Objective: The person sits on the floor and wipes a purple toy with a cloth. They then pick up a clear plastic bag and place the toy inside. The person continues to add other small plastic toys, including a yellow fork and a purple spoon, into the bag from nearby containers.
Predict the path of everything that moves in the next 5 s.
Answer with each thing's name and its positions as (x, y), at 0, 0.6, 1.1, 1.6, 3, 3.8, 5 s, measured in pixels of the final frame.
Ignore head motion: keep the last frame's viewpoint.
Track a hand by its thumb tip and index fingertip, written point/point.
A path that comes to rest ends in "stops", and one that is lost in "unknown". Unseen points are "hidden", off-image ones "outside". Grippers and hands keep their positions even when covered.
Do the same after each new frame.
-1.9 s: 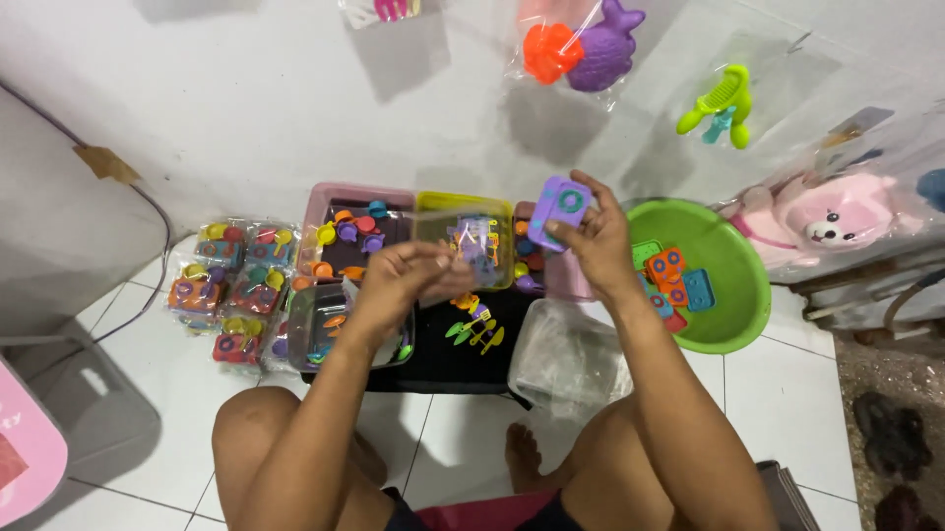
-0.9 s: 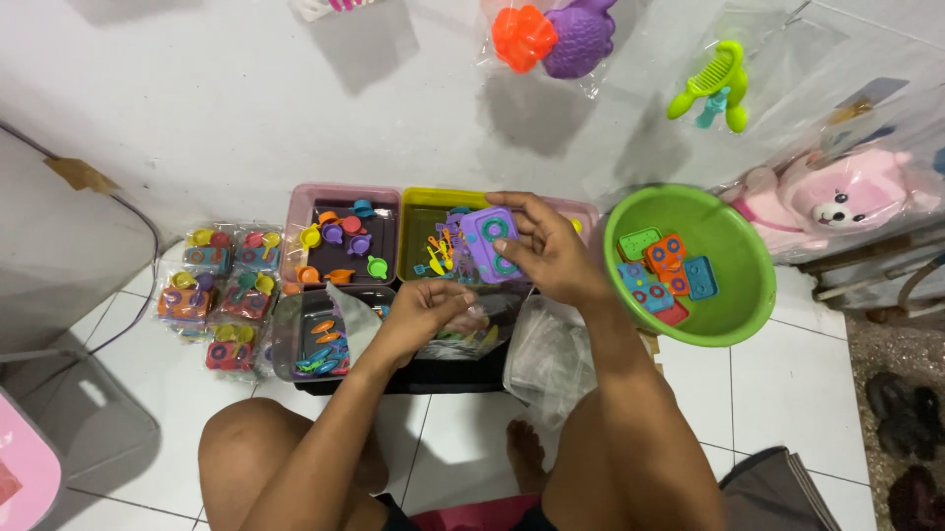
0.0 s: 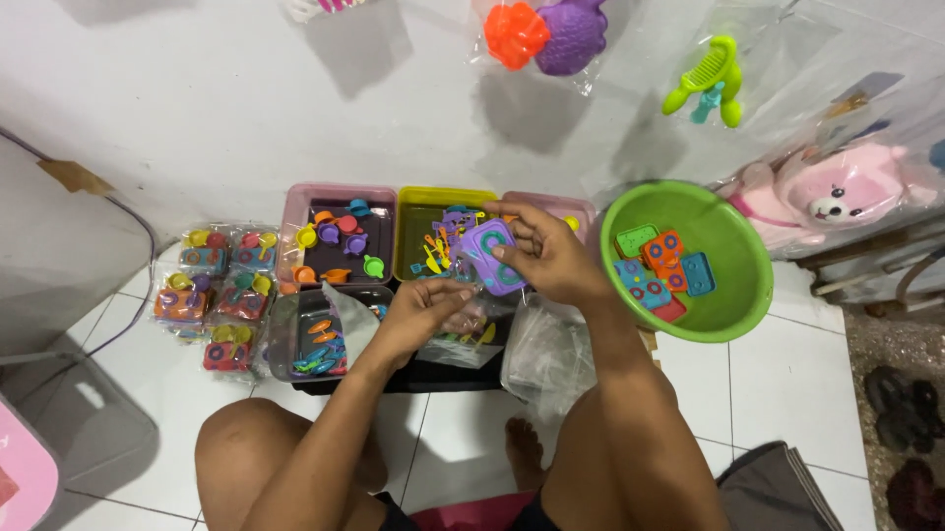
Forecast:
purple toy stove: (495, 257) (497, 270) (489, 267) (481, 273) (460, 251) (461, 265) (461, 271)
clear plastic bag: (467, 316) (474, 314) (472, 307) (469, 308) (463, 275) (461, 269) (457, 257)
left hand: (467, 297)/(474, 288) (467, 291)/(476, 279) (464, 282)/(470, 268) (467, 286)/(470, 269) (456, 283)/(448, 253) (456, 277)/(450, 256) (437, 260)/(444, 253)
right hand: (497, 252)/(489, 205) (498, 253)/(487, 227) (488, 272)/(484, 229) (475, 258)/(473, 249) (492, 245)/(487, 227) (487, 251)/(484, 237) (475, 260)/(478, 258)

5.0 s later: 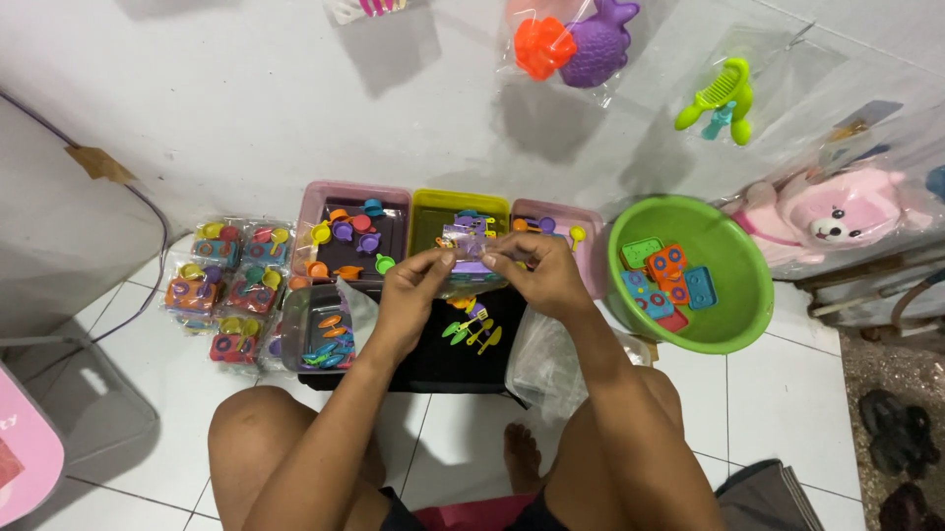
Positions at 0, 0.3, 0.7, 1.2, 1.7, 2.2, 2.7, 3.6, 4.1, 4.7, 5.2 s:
purple toy stove: (472, 271) (479, 269) (478, 275) (488, 272) (487, 279) (475, 293) (436, 300) (411, 288) (413, 284) (484, 295) (446, 340)
clear plastic bag: (470, 258) (479, 256) (484, 262) (488, 256) (484, 260) (480, 264) (460, 254) (436, 239) (433, 234) (471, 248) (455, 281)
pair of small yellow toy foods: (462, 304) (462, 304) (462, 304) (462, 304) (462, 304) (462, 304) (462, 304) (481, 255) (491, 227) (486, 235) (482, 241)
left hand: (450, 260)/(457, 254) (487, 298)/(465, 238) (487, 307)/(474, 252) (475, 292)/(470, 266) (459, 280)/(463, 270) (462, 274)/(465, 262) (439, 257)/(440, 247) (417, 246)/(420, 239) (406, 240)/(413, 234) (474, 280)/(445, 226) (441, 255)/(447, 248)
right hand: (488, 261)/(490, 259) (493, 245)/(500, 252) (500, 251)/(505, 258) (504, 233)/(504, 247) (493, 241)/(494, 241) (491, 239)/(490, 244) (527, 219)/(512, 234) (466, 302)/(462, 304) (516, 239)/(505, 228) (488, 262)/(486, 259) (494, 259)/(488, 249)

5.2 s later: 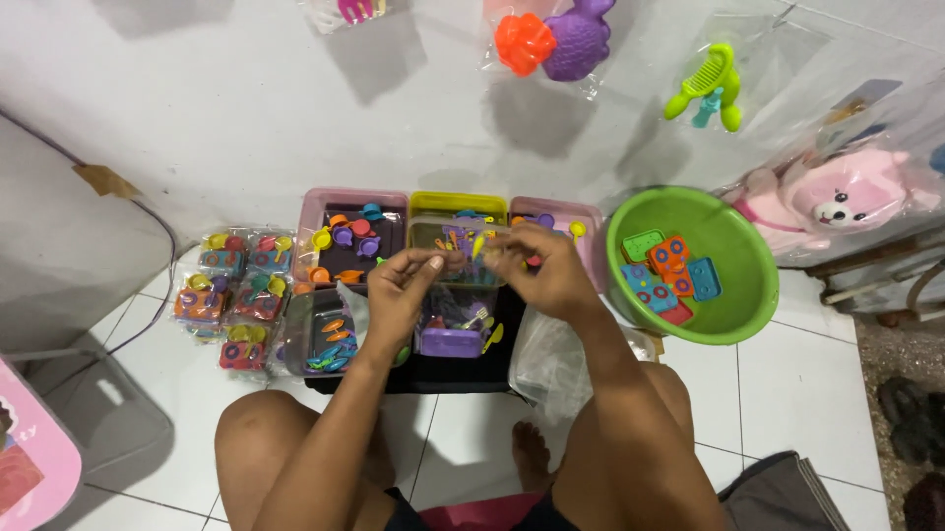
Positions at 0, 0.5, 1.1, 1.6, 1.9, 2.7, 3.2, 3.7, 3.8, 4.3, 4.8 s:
purple toy stove: (449, 342) (442, 303) (448, 313) (451, 318) (450, 316) (475, 309) (478, 312) (484, 310) (483, 309) (464, 288) (431, 281)
clear plastic bag: (456, 283) (459, 265) (464, 274) (463, 273) (456, 275) (491, 265) (486, 257) (480, 236) (480, 230) (455, 216) (404, 201)
pair of small yellow toy foods: (481, 243) (504, 222) (476, 241) (469, 249) (462, 253) (499, 246) (480, 295) (477, 291) (475, 291) (461, 291) (429, 283)
left hand: (442, 258)/(447, 251) (446, 262)/(445, 251) (455, 273)/(454, 260) (446, 267)/(454, 256) (446, 269)/(453, 256) (482, 317)/(495, 301) (480, 313)/(484, 304) (466, 313)/(482, 282) (465, 312)/(479, 278) (452, 280)/(469, 265) (424, 260)/(438, 241)
right hand: (493, 261)/(487, 251) (507, 234)/(519, 214) (487, 251)/(485, 232) (480, 239)/(514, 180) (468, 248)/(471, 233) (510, 221)/(508, 215) (490, 252)/(491, 217) (499, 244)/(504, 236) (491, 240)/(499, 234) (524, 215)/(493, 216) (459, 339)/(452, 339)

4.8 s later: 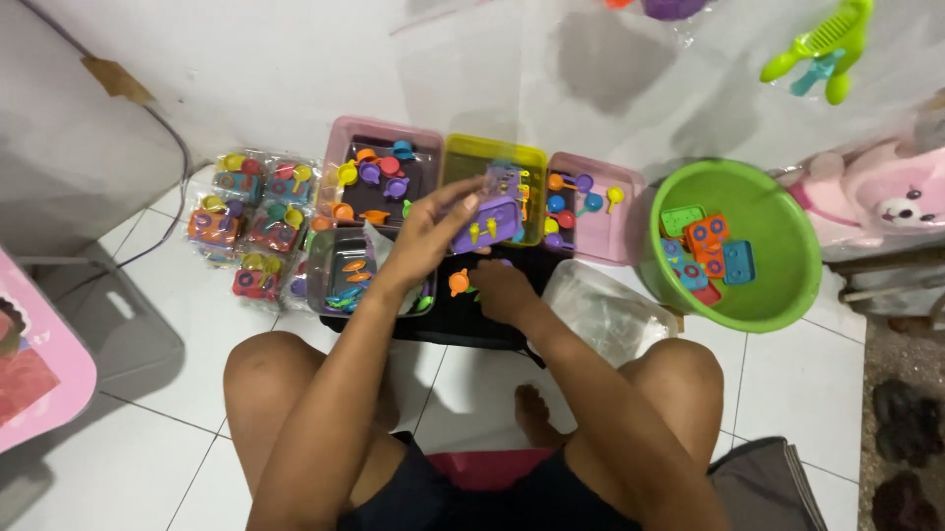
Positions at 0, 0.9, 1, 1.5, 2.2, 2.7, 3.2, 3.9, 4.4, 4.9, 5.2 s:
purple toy stove: (484, 227) (480, 218) (491, 234) (520, 249) (474, 259) (473, 298) (482, 301) (491, 300) (495, 294) (496, 276) (496, 249)
clear plastic bag: (467, 133) (474, 170) (493, 198) (520, 197) (492, 220) (499, 250) (513, 260) (515, 269) (516, 266) (513, 235) (520, 214)
pair of small yellow toy foods: (483, 230) (476, 221) (490, 238) hidden hidden (472, 303) hidden hidden hidden hidden hidden
pair of small green toy foods: (475, 292) (544, 205) (557, 198) (554, 198) (549, 199) (559, 191) (549, 209) (550, 224) (548, 238) (530, 215) (548, 205)
left hand: (482, 204)/(496, 184) (453, 185)/(478, 173) (472, 201)/(495, 197) (507, 228)/(509, 182) (473, 201)/(487, 198) (495, 229)/(502, 222) (517, 254)/(529, 247) (520, 260)/(538, 235) (515, 258)/(534, 230) (507, 239)/(517, 213) (509, 272)/(520, 231)
right hand: (487, 290)/(479, 289) (554, 196)/(540, 182) (571, 193)/(553, 184) (538, 212)/(537, 202) (560, 186)/(544, 175) (567, 193)/(569, 176) (558, 216)/(552, 210) (559, 220)/(548, 219) (546, 209)/(549, 191) (532, 212)/(532, 191) (549, 195)/(547, 170)

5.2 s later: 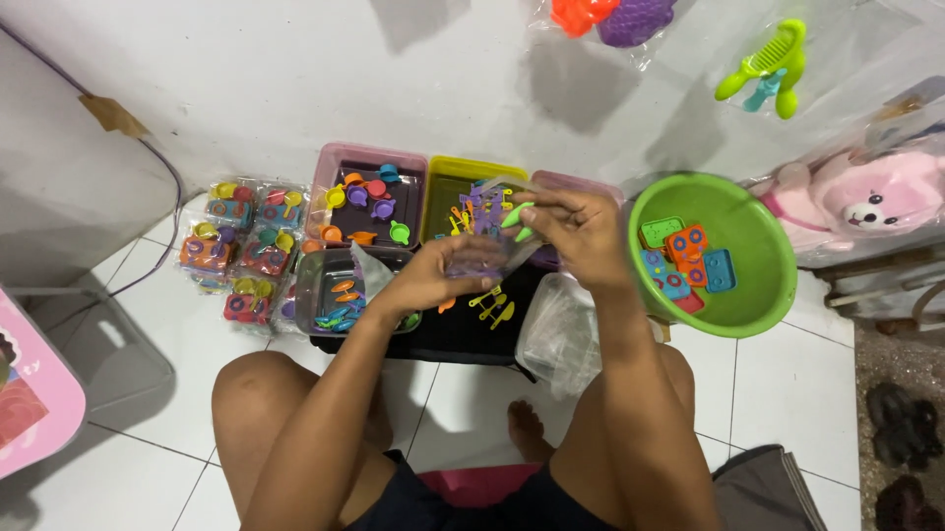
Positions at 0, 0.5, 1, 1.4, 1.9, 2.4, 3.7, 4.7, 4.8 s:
purple toy stove: (474, 265) (504, 287) (503, 274) (496, 262) (496, 261) (492, 263) (490, 255) (486, 243) (483, 239)
clear plastic bag: (495, 232) (528, 243) (498, 207) (478, 186) (468, 187) (448, 187) (481, 182) (497, 167) (504, 161)
pair of small yellow toy foods: hidden hidden (498, 277) (493, 264) (494, 262) (489, 263) (484, 256) hidden hidden
pair of small green toy foods: (518, 221) (547, 220) (513, 254) (507, 232) (503, 230) (495, 231) (498, 238) stops
left hand: (488, 287)/(498, 248) (495, 291)/(515, 272) (487, 269)/(505, 248) (479, 262)/(491, 233) (476, 260)/(486, 237) (477, 255)/(484, 235) (464, 262)/(481, 233) (473, 252)/(477, 220) (477, 252)/(479, 220)
right hand: (520, 212)/(517, 190) (558, 196)/(555, 170) (525, 239)/(522, 203) (520, 255)/(524, 236) (514, 252)/(518, 233) (506, 254)/(508, 237) (506, 231)/(511, 216) (509, 238)/(512, 214) (510, 228)/(516, 214)

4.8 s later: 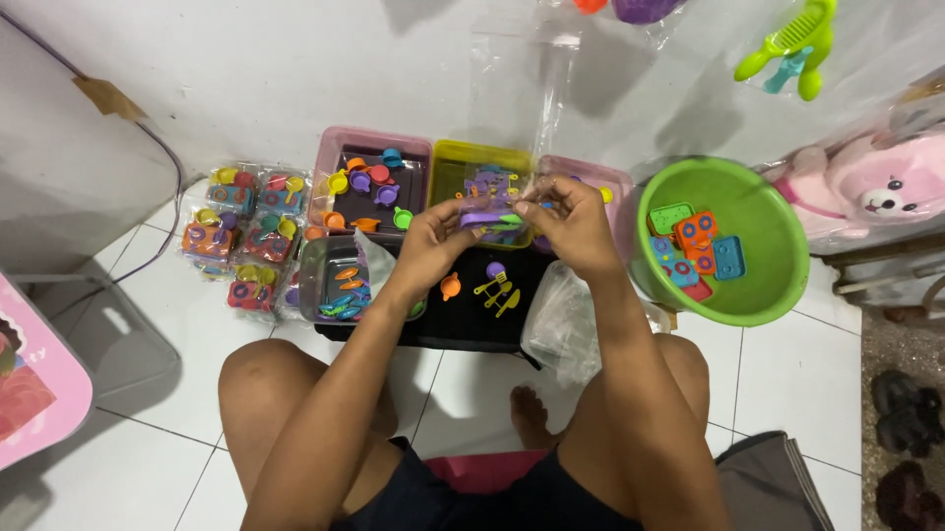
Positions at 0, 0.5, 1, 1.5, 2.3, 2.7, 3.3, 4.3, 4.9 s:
purple toy stove: (490, 221) (485, 227) (477, 227) (477, 227) (484, 233) (462, 235) (444, 231) (458, 259) (479, 288)
clear plastic bag: (512, 140) (496, 142) (505, 133) (494, 135) (482, 145) (460, 171) (459, 150) (469, 191) (501, 240)
pair of small yellow toy foods: hidden (486, 232) (471, 230) (473, 230) (482, 237) (454, 241) hidden (455, 262) (473, 292)
pair of small green toy foods: (508, 220) (502, 224) (496, 221) (495, 224) (498, 234) (471, 236) hidden (471, 257) hidden
yellow toy cutlery set: (498, 295) (498, 295) (498, 295) (498, 295) (498, 295) (498, 295) hidden (557, 185) (611, 167)
left hand: (485, 235)/(487, 201) (474, 232)/(481, 202) (484, 243)/(451, 166) (490, 243)/(449, 170) (479, 221)/(482, 197) (438, 185)/(461, 169) (433, 179)/(449, 166) (449, 202)/(468, 194) (493, 240)/(509, 240)
right hand: (518, 210)/(524, 195) (508, 217)/(510, 207) (513, 205)/(509, 201) (508, 211)/(514, 215) (506, 219)/(508, 204) (509, 236)/(496, 217) (496, 301)/(488, 294) (583, 183)/(586, 172) (629, 180)/(648, 178)

